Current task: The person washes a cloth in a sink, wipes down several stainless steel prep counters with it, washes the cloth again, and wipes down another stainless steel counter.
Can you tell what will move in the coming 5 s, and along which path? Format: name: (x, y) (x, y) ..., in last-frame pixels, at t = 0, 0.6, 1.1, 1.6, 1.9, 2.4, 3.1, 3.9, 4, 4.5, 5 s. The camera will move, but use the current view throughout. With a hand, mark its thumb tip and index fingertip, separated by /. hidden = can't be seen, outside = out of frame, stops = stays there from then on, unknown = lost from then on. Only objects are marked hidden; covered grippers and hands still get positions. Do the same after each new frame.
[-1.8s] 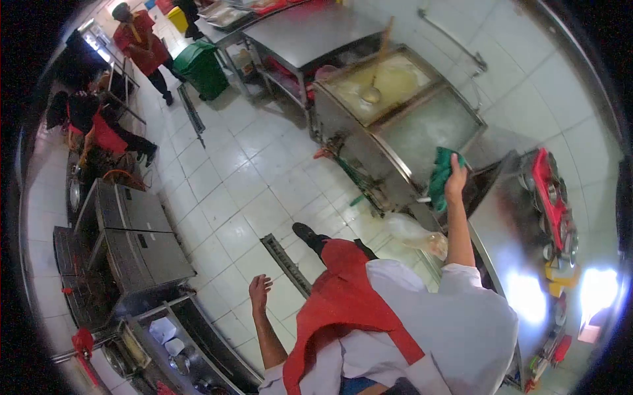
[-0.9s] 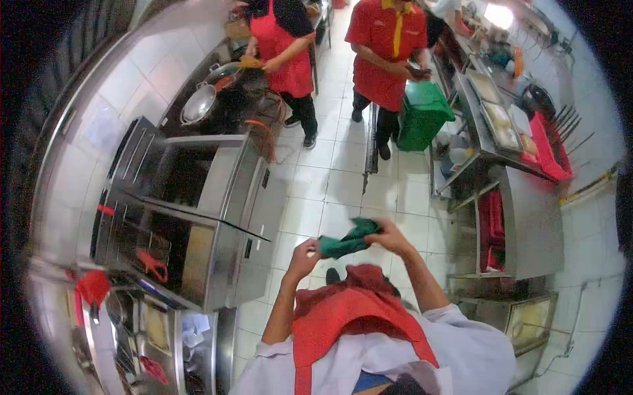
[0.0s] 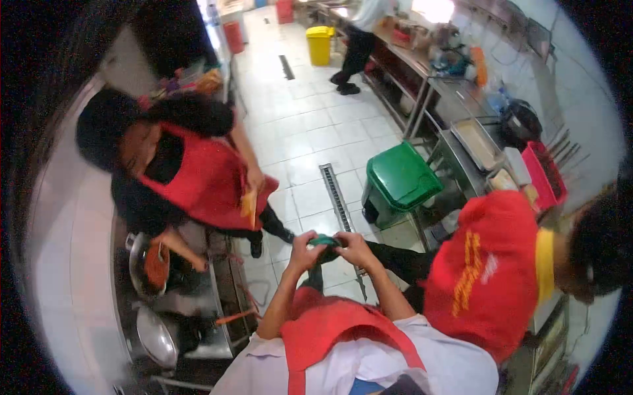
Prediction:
green cloth: (324, 244) (338, 95) (281, 62) (285, 35) (278, 29) (271, 24) (289, 10) (299, 8) (301, 4) outside (342, 5)
left hand: (325, 242)/(319, 241) (328, 81)/(324, 79) (271, 59)/(268, 58) (277, 31)/(277, 30) (272, 26)/(273, 26) (266, 20)/(266, 21) (289, 7)/(289, 8) (301, 6)/(300, 7) (303, 5)/(302, 5) outside (343, 4)/(343, 6)
right hand: (338, 246)/(336, 239) (337, 118)/(354, 107) (296, 65)/(295, 65) (294, 37)/(297, 37) (287, 31)/(288, 31) (281, 25)/(283, 26) (289, 11)/(289, 12) (309, 2)/(310, 3) (317, 0)/(318, 1) outside outside

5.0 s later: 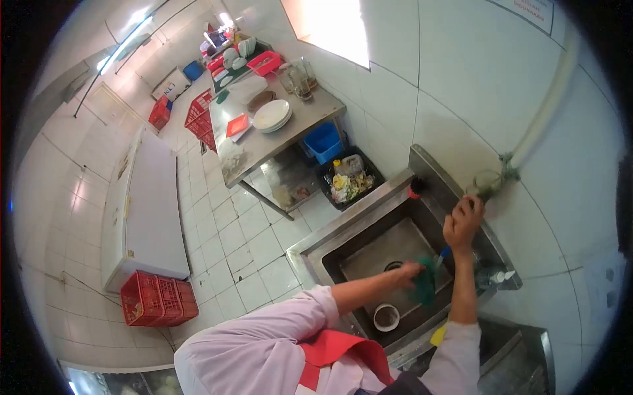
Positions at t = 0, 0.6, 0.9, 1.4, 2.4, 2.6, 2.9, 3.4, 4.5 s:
green cloth: (423, 280) (419, 274) (427, 267) (411, 299) (363, 371) outside outside outside hidden
left hand: (424, 266)/(421, 265) (415, 271)/(409, 277) (425, 250)/(423, 263) (426, 250)/(428, 261) (474, 202)/(474, 187) (382, 363)/(388, 362) outside outside unknown
right hand: (455, 207)/(459, 210) (423, 269)/(422, 270) (432, 260)/(422, 263) (434, 265)/(431, 268) (361, 380)/(379, 378) outside outside outside unknown

